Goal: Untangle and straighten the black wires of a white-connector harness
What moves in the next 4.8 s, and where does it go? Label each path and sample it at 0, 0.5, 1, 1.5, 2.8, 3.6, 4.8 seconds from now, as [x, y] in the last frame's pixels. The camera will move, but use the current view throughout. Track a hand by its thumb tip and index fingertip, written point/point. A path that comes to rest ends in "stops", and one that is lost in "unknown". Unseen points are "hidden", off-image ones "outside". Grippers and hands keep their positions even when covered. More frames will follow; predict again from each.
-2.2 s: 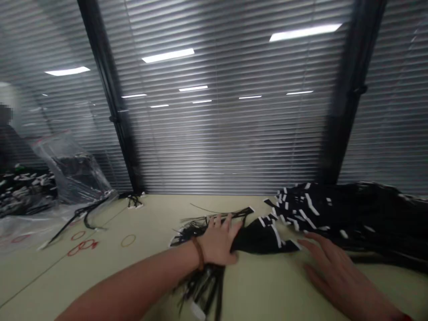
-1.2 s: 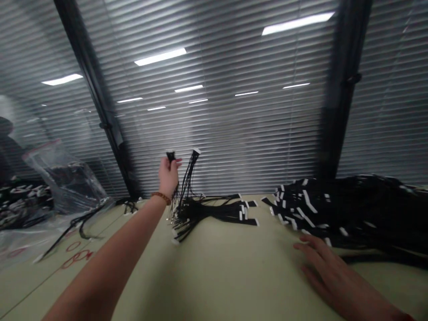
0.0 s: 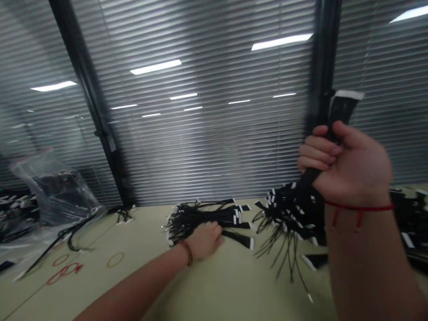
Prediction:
black wire harness with white connectors: [306, 183] [290, 189] [288, 193] [249, 206] [230, 214] [238, 204] [218, 228]
left hand: [228, 245]/[226, 243] [223, 207]/[228, 207] [220, 228]/[227, 223] [229, 240]/[237, 246] [205, 202]/[201, 219] [202, 190]/[201, 169] [215, 201]/[214, 202]
right hand: [329, 128]/[324, 138] [318, 133]/[331, 140] [317, 136]/[329, 144] [248, 152]/[241, 171] [215, 188]/[213, 190] [218, 177]/[222, 186] [198, 198]/[199, 197]

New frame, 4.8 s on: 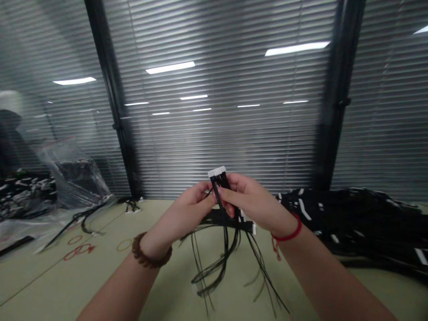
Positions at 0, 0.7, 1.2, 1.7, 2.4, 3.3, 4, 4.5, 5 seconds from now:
black wire harness with white connectors: [229, 218] [219, 204] [215, 216] [210, 207] [152, 176] [193, 215] [222, 229] [240, 209] [314, 213]
left hand: [227, 194]/[226, 195] [209, 181]/[203, 186] [215, 195]/[210, 201] [213, 190]/[209, 196] [133, 153]/[133, 160] [199, 181]/[197, 193] [226, 206]/[223, 223] [241, 214]/[235, 227] [236, 230]/[237, 229]
right hand: [212, 190]/[212, 190] [215, 207]/[216, 205] [211, 200]/[217, 213] [227, 182]/[231, 193] [230, 199]/[229, 199] [233, 189]/[225, 177] [226, 198]/[225, 196] [247, 178]/[255, 182] [321, 155]/[340, 169]

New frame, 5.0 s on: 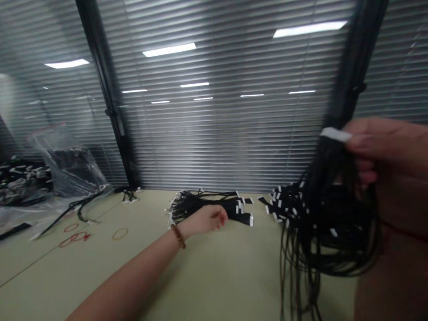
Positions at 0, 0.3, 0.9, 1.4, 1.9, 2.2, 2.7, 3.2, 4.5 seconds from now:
black wire harness with white connectors: [321, 210] [265, 215] [240, 215] [240, 271] [222, 272] [229, 268] [247, 298] [224, 285] [217, 267]
left hand: [232, 222]/[234, 221] [267, 289]/[276, 223] outside [241, 310]/[240, 293] [220, 197]/[213, 211] [213, 230]/[219, 239] [240, 295]/[250, 292] [220, 280]/[224, 279] [212, 255]/[216, 244]
right hand: [336, 143]/[358, 160] [269, 163]/[277, 167] [242, 162]/[244, 170] [226, 222]/[232, 233] [212, 256]/[219, 264] [220, 235]/[225, 247] [216, 263]/[226, 271] [220, 293]/[214, 273] [255, 272]/[263, 284]

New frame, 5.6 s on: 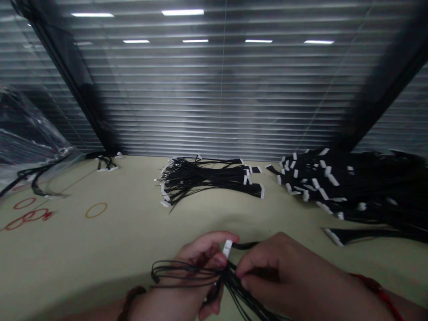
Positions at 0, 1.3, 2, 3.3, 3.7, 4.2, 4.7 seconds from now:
black wire harness with white connectors: [226, 275] [234, 272] [227, 275] [229, 280] [227, 270] [228, 274] [231, 271]
left hand: [230, 249]/[235, 244] [235, 254]/[233, 238] [235, 253]/[236, 248] [241, 262]/[239, 252] [230, 241]/[231, 241] [232, 247]/[233, 246] [236, 255]/[232, 241]
right hand: [252, 283]/[255, 309] [274, 236]/[279, 248] [256, 258]/[256, 273] [250, 261]/[251, 281] [257, 269]/[257, 281] [263, 277]/[250, 285] outside/[367, 191]

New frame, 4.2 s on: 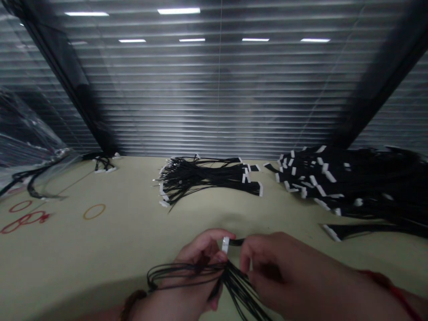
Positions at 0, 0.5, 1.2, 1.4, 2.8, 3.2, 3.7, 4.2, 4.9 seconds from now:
black wire harness with white connectors: [227, 272] [231, 269] [225, 268] [225, 271] [223, 263] [225, 277] [228, 268] [227, 269] [224, 279]
left hand: [231, 245]/[233, 244] [235, 253]/[232, 239] [222, 246]/[228, 238] [222, 249]/[230, 239] [218, 242]/[224, 233] [223, 252]/[230, 241] [224, 246]/[230, 239] [224, 245]/[228, 237] [220, 255]/[232, 242]
right hand: [262, 274]/[250, 281] outside/[363, 186] [263, 253]/[265, 264] [262, 258]/[264, 270] [267, 274]/[277, 301] [245, 271]/[256, 296] [317, 222]/[328, 238] [336, 189]/[308, 219] [258, 262]/[259, 284]

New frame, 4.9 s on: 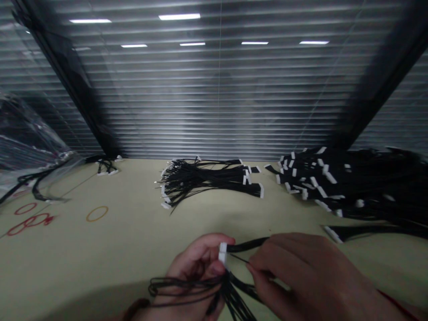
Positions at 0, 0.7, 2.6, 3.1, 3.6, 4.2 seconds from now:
black wire harness with white connectors: [226, 280] [230, 274] [229, 268] [234, 287] stops
left hand: [222, 256]/[233, 243] [225, 253]/[233, 243] [224, 245]/[228, 236] [232, 267]/[237, 251] [233, 265]/[238, 253] [228, 269]/[242, 254]
right hand: [260, 263]/[261, 285] [259, 264]/[257, 276] unknown

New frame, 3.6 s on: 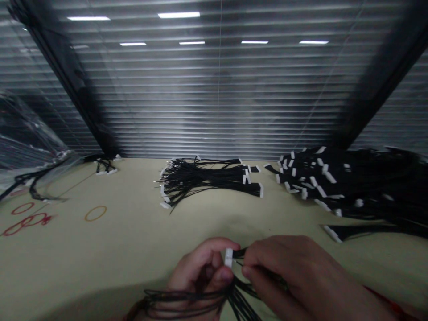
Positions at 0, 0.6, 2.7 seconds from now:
black wire harness with white connectors: [233, 287] [235, 287] [226, 267]
left hand: [232, 265]/[238, 253] [227, 269]/[241, 254] [220, 243]/[224, 233]
right hand: [255, 268]/[254, 286] [255, 241]/[248, 220] [376, 140]/[315, 175]

